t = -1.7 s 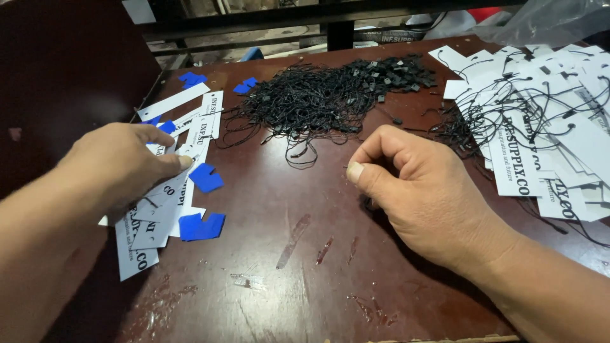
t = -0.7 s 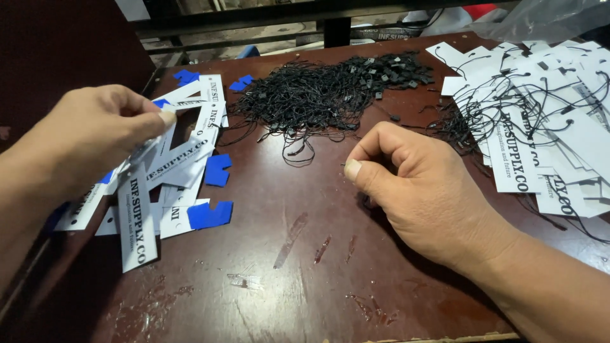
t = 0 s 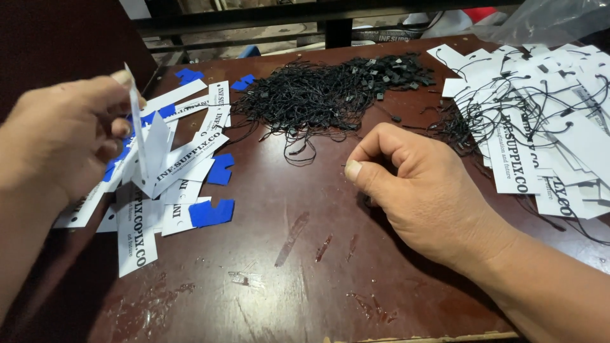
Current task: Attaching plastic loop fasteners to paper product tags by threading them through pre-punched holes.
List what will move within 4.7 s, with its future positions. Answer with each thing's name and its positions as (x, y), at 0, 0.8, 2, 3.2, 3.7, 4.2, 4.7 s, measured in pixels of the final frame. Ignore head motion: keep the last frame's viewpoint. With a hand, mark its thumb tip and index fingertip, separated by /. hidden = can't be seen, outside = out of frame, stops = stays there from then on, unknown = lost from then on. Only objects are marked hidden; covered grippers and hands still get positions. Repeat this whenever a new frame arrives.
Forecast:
white paper product tag: (140, 133) (300, 165) (364, 183) (380, 175) (517, 111) (585, 158) (585, 158)
black loop fastener string: (365, 200) (376, 194) (379, 186) (316, 135) (409, 100) hidden hidden
left hand: (129, 74)/(130, 92) (309, 140)/(310, 128) (361, 131)/(359, 145) (261, 98)/(251, 112) (324, 132)/(323, 132) (328, 125)/(339, 126) (339, 144)/(344, 138)
right hand: (351, 168)/(357, 182) (368, 146)/(372, 158) (365, 139)/(368, 157) (375, 142)/(360, 146) (509, 61)/(504, 37) (491, 60)/(477, 39) (376, 134)/(393, 136)

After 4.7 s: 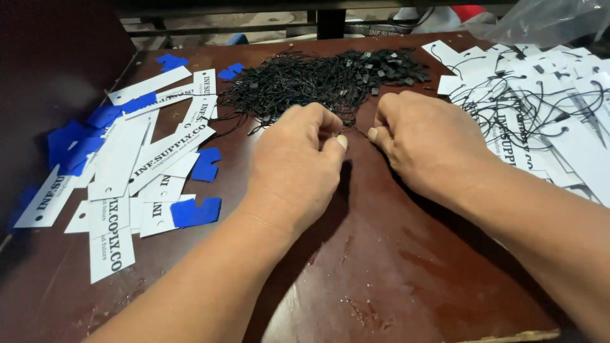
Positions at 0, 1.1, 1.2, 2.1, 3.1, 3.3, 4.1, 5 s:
white paper product tag: (116, 159) (116, 159) (116, 159) (116, 159) (115, 162) (114, 114) (324, 92) (363, 193)
black loop fastener string: (358, 131) (397, 105) (388, 111) (344, 181) (366, 189) (366, 189) (374, 187) (379, 181)
left hand: (335, 140)/(340, 134) (291, 115)/(298, 114) (285, 120)/(279, 129) (330, 162)/(355, 134) (110, 153)/(89, 161) (105, 108)/(89, 141) (309, 95)/(312, 103) (382, 135)/(377, 145)
right hand: (373, 130)/(390, 134) (505, 72)/(509, 82) (497, 83)/(498, 94) (340, 166)/(345, 179) (352, 154)/(361, 167) (353, 153)/(361, 166) (365, 147)/(368, 157) (372, 135)/(374, 153)

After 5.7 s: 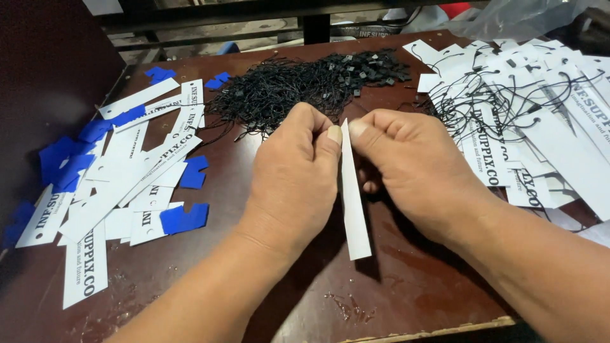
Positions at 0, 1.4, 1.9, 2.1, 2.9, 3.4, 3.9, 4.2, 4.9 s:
white paper product tag: (354, 191) (506, 83) hidden hidden hidden hidden hidden hidden hidden
white paper product tag: (101, 202) (101, 202) (101, 202) (101, 202) (101, 202) (101, 202) (101, 202) (101, 202) (208, 193)
black loop fastener string: (362, 181) (379, 80) hidden hidden hidden hidden hidden hidden hidden
black loop fastener string: hidden hidden hidden hidden (397, 95) (327, 131) (353, 181) (358, 195) (365, 191)
left hand: (331, 131)/(327, 145) (284, 134)/(291, 133) (267, 128)/(270, 125) (272, 135)/(275, 138) (300, 129)/(308, 135) (279, 127)/(293, 130) (316, 129)/(323, 109) (274, 127)/(279, 119) (145, 177)/(122, 184)
right hand: (347, 125)/(346, 155) (509, 40)/(509, 29) (428, 71)/(421, 70) (358, 112)/(374, 115) (501, 47)/(492, 46) (376, 112)/(367, 103) (325, 147)/(328, 152) (339, 135)/(345, 150) (357, 144)/(361, 158)

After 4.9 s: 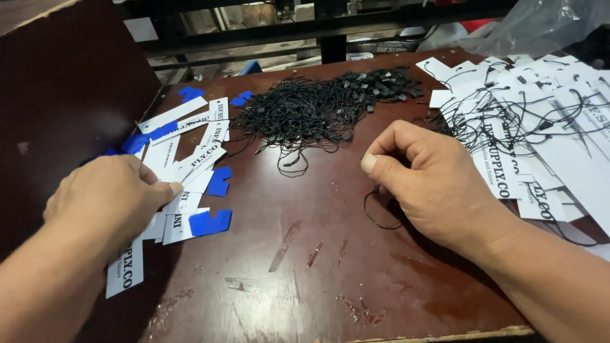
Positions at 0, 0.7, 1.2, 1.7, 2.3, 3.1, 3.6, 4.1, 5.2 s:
white paper product tag: (227, 204) (345, 198) (360, 212) (393, 206) (396, 206) (386, 177) (411, 156) (603, 137) hidden
black loop fastener string: (377, 206) (379, 207) (385, 211) (372, 213) (376, 214) (304, 139) (341, 141) hidden hidden
left hand: (177, 188)/(156, 194) (348, 174)/(355, 159) (367, 183)/(378, 161) (355, 166)/(360, 170) (351, 156)/(351, 165) (234, 132)/(220, 146) (275, 169)/(273, 167) (273, 166)/(277, 167) (296, 175)/(298, 183)
right hand: (370, 161)/(373, 174) (375, 157)/(373, 169) (376, 160)/(374, 175) (366, 160)/(364, 177) (367, 159)/(365, 184) (388, 148)/(380, 145) (424, 121)/(423, 105) unknown

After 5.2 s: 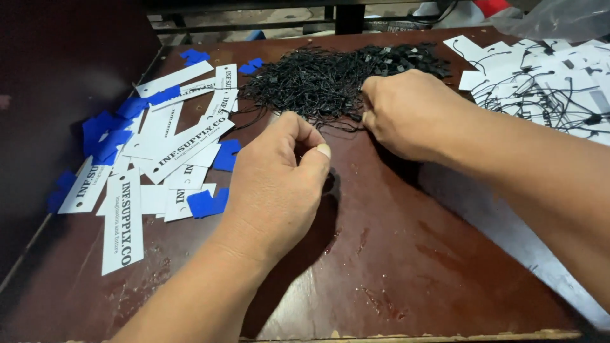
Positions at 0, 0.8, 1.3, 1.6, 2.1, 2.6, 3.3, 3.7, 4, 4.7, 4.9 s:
white paper product tag: (189, 149) (189, 149) (189, 149) (189, 149) (189, 149) (189, 149) (189, 149) (189, 149) (189, 149) (195, 144) (214, 124)
black loop fastener string: (355, 124) (367, 122) (374, 120) (380, 126) (387, 98) (411, 69) (406, 59) (350, 121) (359, 172) (358, 163) (363, 164)
left hand: (318, 152)/(319, 161) (320, 153)/(319, 161) (318, 145)/(323, 151) (361, 122)/(375, 81) (352, 105)/(353, 93) (361, 99)/(360, 107) (298, 81)/(297, 98) (328, 110)/(329, 125) (330, 151)/(328, 161) (192, 152)/(161, 156) (202, 116)/(188, 117)
right hand: (368, 116)/(380, 118) (380, 89)/(374, 103) (390, 108)/(381, 107) (373, 95)/(373, 113) (396, 83)/(404, 90) (461, 25)/(463, 56) (517, 54)/(514, 53) (358, 101)/(345, 88) (341, 150)/(344, 159) (356, 135)/(362, 151) (358, 134)/(364, 151)

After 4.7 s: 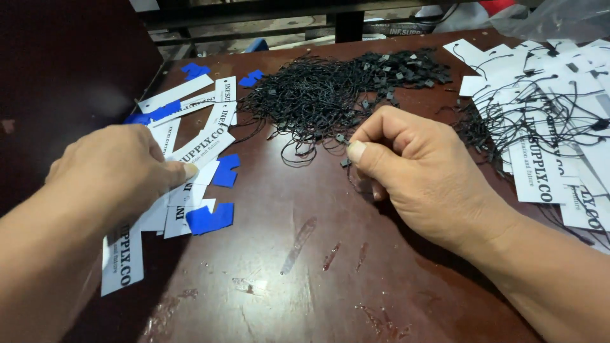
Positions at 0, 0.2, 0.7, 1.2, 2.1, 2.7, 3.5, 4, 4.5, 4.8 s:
white paper product tag: (193, 158) (210, 140) (342, 148) (352, 167) (348, 190) (450, 104) outside (598, 136) stops
black loop fastener string: (353, 177) (356, 178) (359, 167) (362, 153) (368, 169) (359, 107) (466, 98) (542, 119) stops
black loop fastener string: hidden hidden hidden hidden hidden hidden hidden hidden (337, 133) (317, 138)
left hand: (190, 165)/(161, 170) (198, 131)/(185, 132) (331, 89)/(320, 112) (340, 95)/(343, 90) (347, 125)/(340, 142) (281, 130)/(284, 156) (331, 135)/(336, 152) (339, 130)/(329, 137) (327, 121)/(312, 127) (303, 101)/(306, 90)
right hand: (352, 146)/(358, 163) (354, 145)/(360, 162) (362, 134)/(368, 147) (362, 105)/(376, 133) (363, 136)/(358, 159) (477, 56)/(475, 88) outside (451, 123)/(434, 126) (401, 153)/(384, 165) (389, 149)/(370, 146)

